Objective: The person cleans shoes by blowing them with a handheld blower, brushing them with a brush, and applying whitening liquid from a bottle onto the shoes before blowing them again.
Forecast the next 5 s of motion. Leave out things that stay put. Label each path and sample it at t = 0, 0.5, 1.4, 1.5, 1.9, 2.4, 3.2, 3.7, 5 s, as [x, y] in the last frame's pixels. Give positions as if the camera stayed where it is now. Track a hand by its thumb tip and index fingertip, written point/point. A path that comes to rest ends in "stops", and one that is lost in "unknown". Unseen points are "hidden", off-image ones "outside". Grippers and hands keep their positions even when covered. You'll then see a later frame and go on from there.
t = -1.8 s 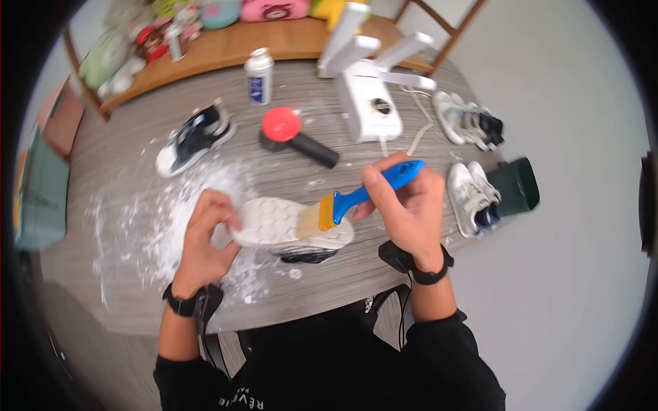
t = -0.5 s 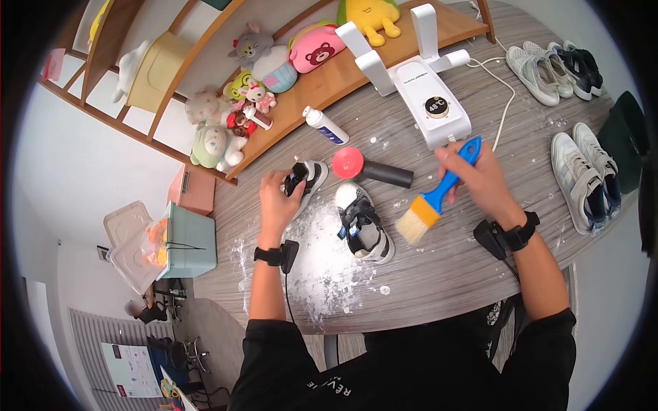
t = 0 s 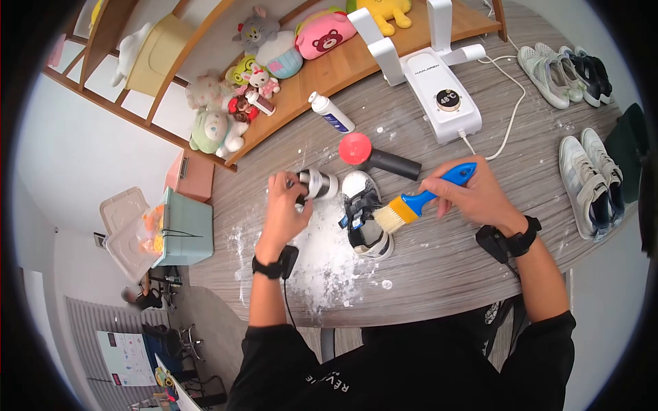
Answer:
blue-handled brush: [424, 197] [438, 210] [414, 174] [425, 168] [426, 181] [402, 242] [394, 265] [434, 190] [423, 179]
small black and white sneaker: [311, 186] [304, 223] [370, 242] [367, 227] [370, 214] [369, 211] [366, 212] [373, 213] [370, 219]
left hand: [307, 200]/[302, 193] [318, 246]/[302, 240] [350, 290]/[344, 276] [345, 269]/[342, 254] [361, 256]/[344, 233] [356, 257]/[342, 235] [338, 242]/[337, 234] [350, 250]/[345, 238] [369, 274]/[354, 250]
right hand: [423, 184]/[425, 192] [425, 186]/[437, 202] [424, 170]/[412, 168] [436, 159]/[424, 162] [432, 169]/[425, 177] [409, 248]/[401, 242] [408, 280]/[393, 268] [432, 196]/[427, 189] [429, 169]/[421, 175]

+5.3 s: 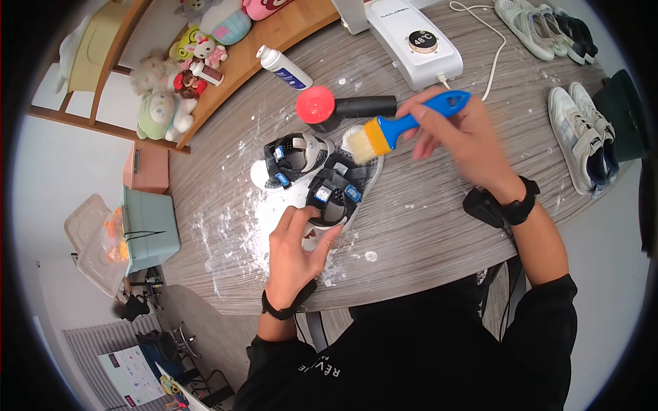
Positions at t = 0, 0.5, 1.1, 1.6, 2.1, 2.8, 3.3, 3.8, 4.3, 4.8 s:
blue-handled brush: [408, 123] [425, 127] [409, 175] [400, 161] [407, 195] [401, 184] [447, 114] [421, 198] [405, 220] [407, 180]
small black and white sneaker: [344, 181] [365, 194] [368, 185] [366, 197] [369, 183] [369, 183] [359, 183] [345, 173] [332, 179] [308, 188]
left hand: [340, 231]/[320, 216] [353, 249]/[361, 235] [356, 259]/[366, 235] [355, 259]/[361, 229] [349, 260]/[366, 237] [349, 263]/[367, 243] [341, 242]/[351, 225] [324, 227]/[322, 217] [295, 224]/[315, 216] [273, 223]/[299, 201]
right hand: [421, 105]/[408, 114] [439, 101]/[422, 113] [415, 169]/[410, 168] [398, 154]/[395, 156] [414, 174]/[407, 179] [403, 170]/[397, 177] [473, 86]/[454, 93] [452, 177]/[438, 176] [440, 212]/[425, 212] [426, 182]/[413, 181]

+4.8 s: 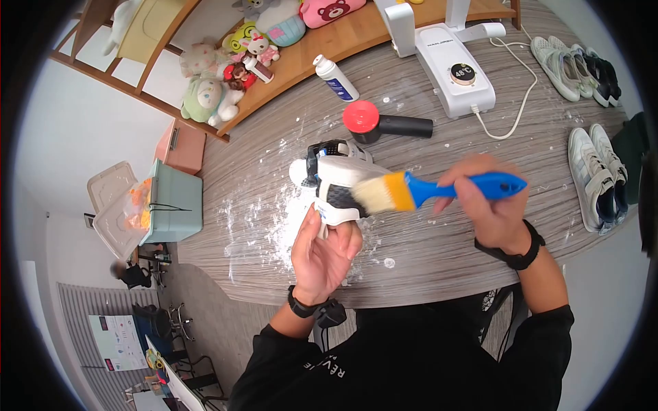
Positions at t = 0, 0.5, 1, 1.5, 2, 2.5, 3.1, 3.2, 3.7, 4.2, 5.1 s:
blue-handled brush: [436, 190] [452, 163] [442, 171] [431, 163] [430, 163] [428, 165] [429, 164] [428, 164] [426, 164] [421, 164] [435, 167]
small black and white sneaker: [324, 157] [324, 157] [324, 157] [324, 157] [324, 157] [308, 164] [334, 168] [334, 167] [343, 168] [310, 194] [356, 206]
small black and white sneaker: [347, 189] [304, 216] [346, 231] [371, 218] [352, 226] [347, 225] [347, 225] [347, 225] [354, 227] [340, 208] [380, 181]
left hand: [312, 213]/[339, 198] [268, 251]/[279, 245] [350, 276]/[348, 268] [321, 255]/[323, 247] [311, 196]/[317, 178] [302, 189]/[296, 193] [310, 203]/[312, 192] [307, 198]/[311, 189] [313, 218]/[321, 202] [314, 222]/[306, 228] [255, 178]/[260, 183]
right hand: [451, 194]/[441, 192] [451, 153]/[447, 156] [439, 179]/[432, 172] [442, 193]/[429, 177] [446, 193]/[432, 178] [440, 195]/[436, 181] [438, 195]/[435, 179] [438, 195]/[435, 179] [438, 192]/[437, 176] [423, 189]/[425, 183] [374, 225]/[391, 215]

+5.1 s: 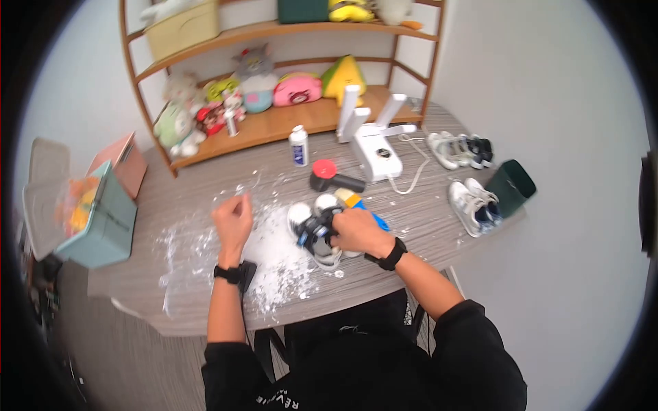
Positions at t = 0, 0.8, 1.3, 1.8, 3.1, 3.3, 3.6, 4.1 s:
small black and white sneaker: [311, 234] [432, 161] [409, 157] stops
small black and white sneaker: [332, 214] [444, 147] [423, 151] stops
flat dark gray device: hidden hidden hidden hidden [514, 198] [515, 198] [519, 196] [521, 185]
left hand: [245, 195]/[245, 202] [239, 203]/[239, 212] [281, 190]/[279, 210] [250, 195]/[253, 204] [360, 266]/[355, 274] [356, 268]/[351, 276] [353, 266]/[349, 276] [362, 281]/[353, 289]
right hand: [332, 240]/[343, 233] [447, 163]/[454, 160] [422, 152]/[427, 149] [544, 165]/[544, 165] [510, 208]/[519, 198] [510, 208]/[520, 196] [514, 208]/[524, 193] [513, 201]/[529, 188]

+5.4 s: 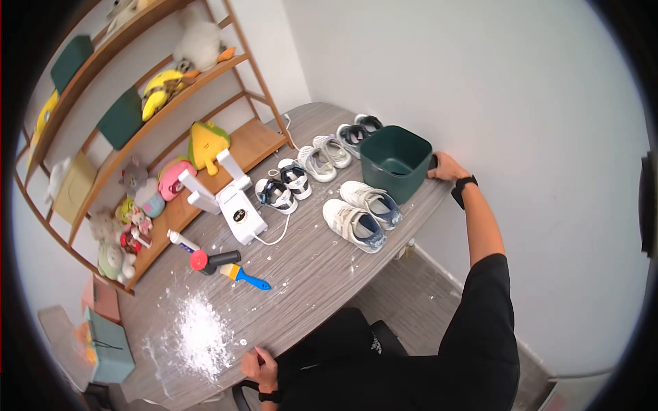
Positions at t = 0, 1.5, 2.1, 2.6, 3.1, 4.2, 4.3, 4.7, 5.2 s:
white sneaker with blue lining: [353, 225] [353, 225] [316, 236] [202, 321] [196, 320] stops
white sneaker with blue lining: [371, 203] [371, 203] [334, 205] [197, 297] [214, 288] [226, 305] stops
black and red handheld blower: [210, 261] [210, 261] [210, 261] [210, 261] [207, 260] [205, 272] [203, 283] [195, 277] [203, 276]
dark green bin: [396, 162] [392, 169] [411, 164] stops
left hand: [254, 348]/[259, 355] [172, 304]/[177, 318] [170, 303]/[175, 318] [152, 308]/[162, 322] [158, 303]/[166, 313] [226, 333]/[213, 329] stops
right hand: [428, 174]/[430, 158] [362, 162]/[365, 150] [337, 236]/[344, 230] [203, 316]/[208, 310] [214, 268]/[214, 253] [215, 284]/[210, 268] [210, 288]/[204, 272] [202, 285]/[197, 272] [210, 286]/[207, 273]

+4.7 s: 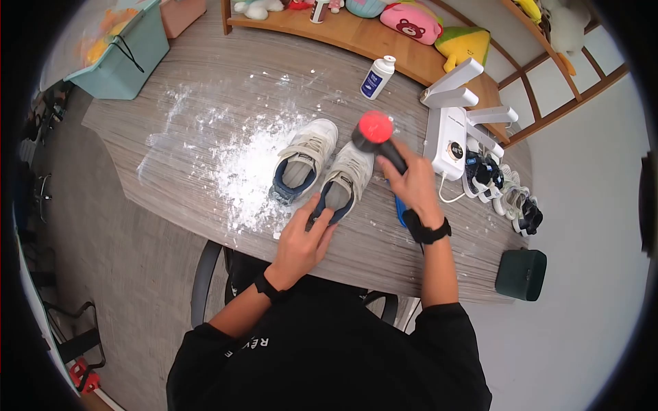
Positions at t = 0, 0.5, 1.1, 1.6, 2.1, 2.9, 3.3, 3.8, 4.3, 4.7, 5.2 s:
white sneaker with blue lining: [344, 183] [344, 182] [344, 184] [344, 185] [342, 184] [346, 187] [347, 188] [349, 188] [355, 194] stops
black and red handheld blower: [376, 138] [383, 148] [382, 156] [384, 174] [378, 198] [371, 215] [374, 221] [386, 198] [392, 191] [385, 201] [411, 175]
left hand: [331, 227]/[330, 210] [329, 228]/[329, 208] [328, 225]/[325, 207] [325, 226]/[322, 206] [324, 222]/[312, 205] [319, 224]/[310, 211] [319, 223]/[310, 211] [324, 226]/[316, 213] [330, 234]/[324, 214] [330, 236]/[331, 217] [330, 238]/[331, 218]
right hand: [381, 161]/[388, 140] [385, 171]/[391, 153] [378, 180]/[378, 181] [379, 195]/[378, 196] [372, 221]/[373, 220] [362, 237]/[372, 225] [366, 245]/[376, 228] [375, 223]/[389, 211] [387, 214]/[399, 203] [384, 225]/[395, 212] [406, 198]/[416, 188]

